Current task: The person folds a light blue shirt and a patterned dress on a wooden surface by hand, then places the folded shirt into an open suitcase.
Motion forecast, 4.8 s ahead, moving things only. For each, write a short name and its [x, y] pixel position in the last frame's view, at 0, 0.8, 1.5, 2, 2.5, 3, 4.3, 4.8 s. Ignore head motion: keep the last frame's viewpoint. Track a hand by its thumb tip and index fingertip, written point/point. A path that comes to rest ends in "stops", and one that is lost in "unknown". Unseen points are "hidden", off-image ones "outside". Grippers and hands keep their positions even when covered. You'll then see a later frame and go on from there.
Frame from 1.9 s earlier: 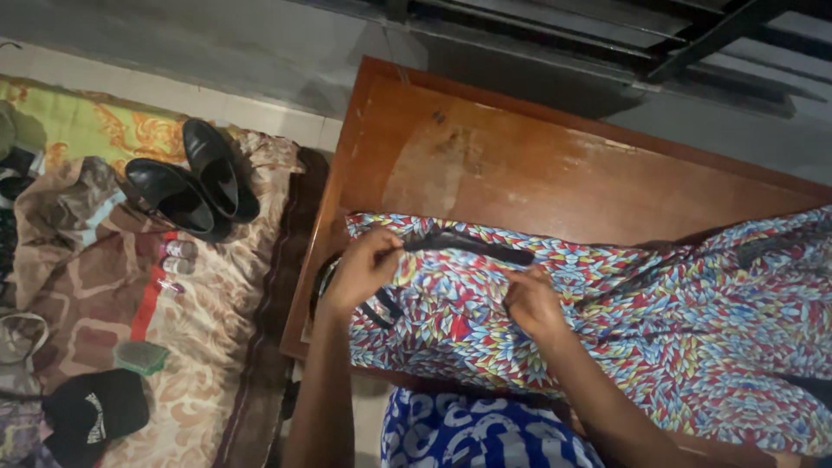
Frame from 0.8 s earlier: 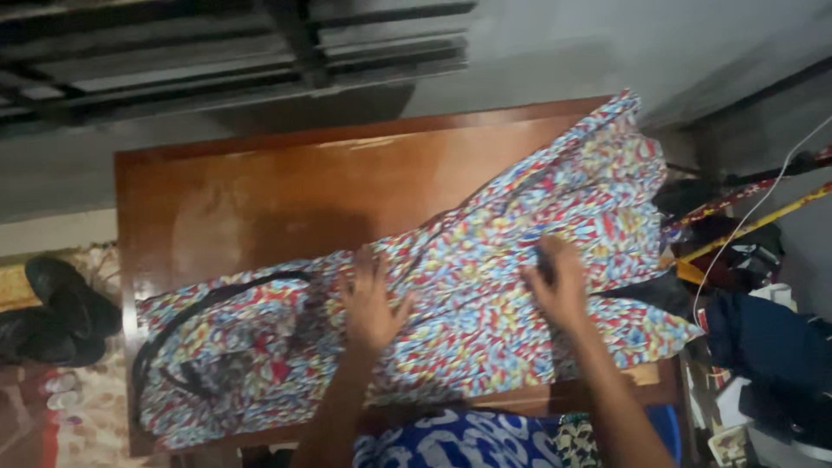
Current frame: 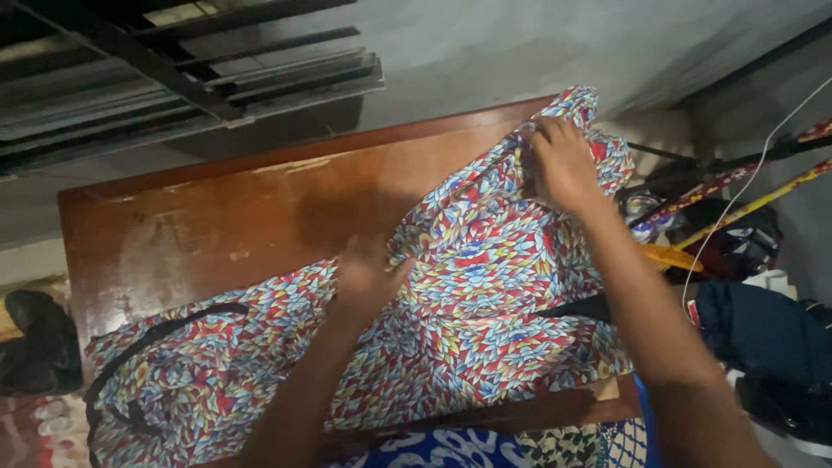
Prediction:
colorful leaf-patterned dress with black trim: [370, 335] [367, 335] [362, 345] [359, 340] [356, 344] [353, 348] [366, 342] [349, 344]
left hand: [412, 256]/[389, 242] [389, 287]/[388, 273] [407, 345]/[409, 332] [415, 348]/[410, 328] [440, 331]/[422, 275] [434, 329]/[418, 276] [452, 292]/[470, 290] [415, 330]/[400, 326]
right hand: [533, 156]/[528, 124] [626, 216]/[629, 194] [644, 265]/[664, 247] [658, 294]/[666, 280] [574, 239]/[585, 222] [602, 266]/[600, 276] [499, 373]/[490, 343] [431, 402]/[424, 398]

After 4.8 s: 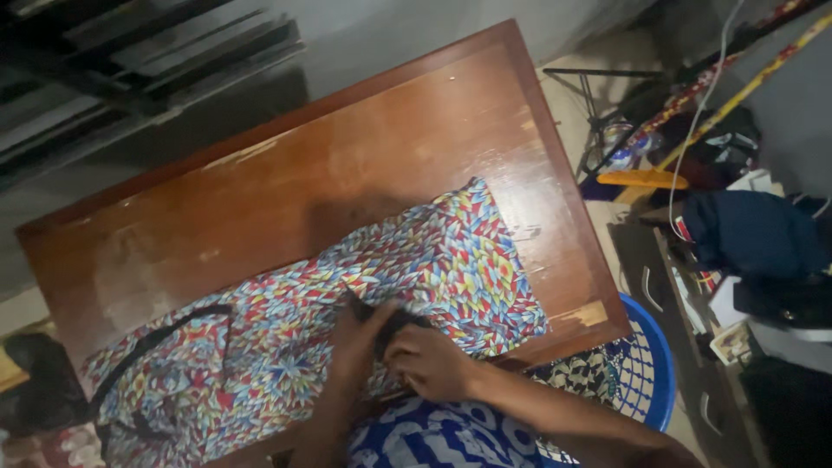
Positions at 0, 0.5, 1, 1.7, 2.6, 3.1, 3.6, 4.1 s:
colorful leaf-patterned dress with black trim: [328, 328] [325, 336] [315, 341] [305, 331] [306, 327] [311, 330] [353, 329] [422, 297]
left hand: [388, 305]/[376, 302] [371, 296]/[361, 293] [368, 302]/[354, 289] [388, 287]/[373, 284] [405, 311]/[398, 315] [374, 314]/[345, 299] [424, 312]/[396, 290] [314, 324]/[308, 314]
right hand: [406, 374]/[397, 372] [409, 361]/[400, 330] [380, 387]/[368, 321] [413, 323]/[420, 314] [436, 323]/[436, 311] [515, 249]/[524, 251] [538, 259]/[537, 249] [600, 220]/[623, 215]

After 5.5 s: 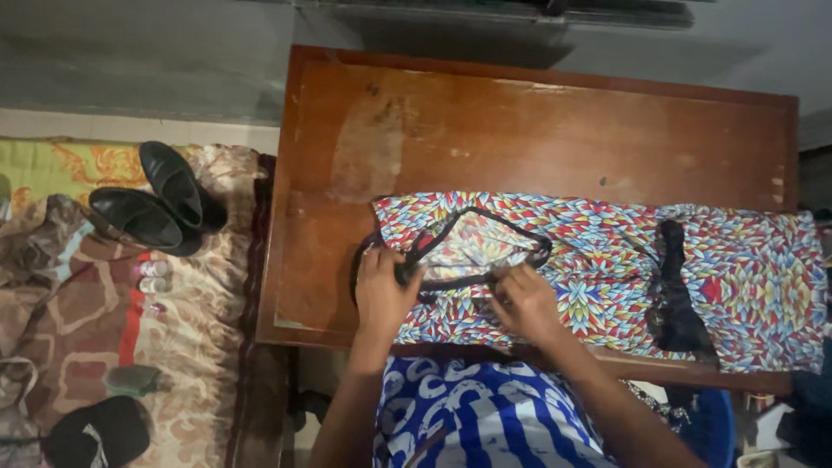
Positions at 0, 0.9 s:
left hand: [429, 267]/[404, 267] [436, 292]/[437, 300]
right hand: [492, 299]/[501, 294] [523, 256]/[543, 269]

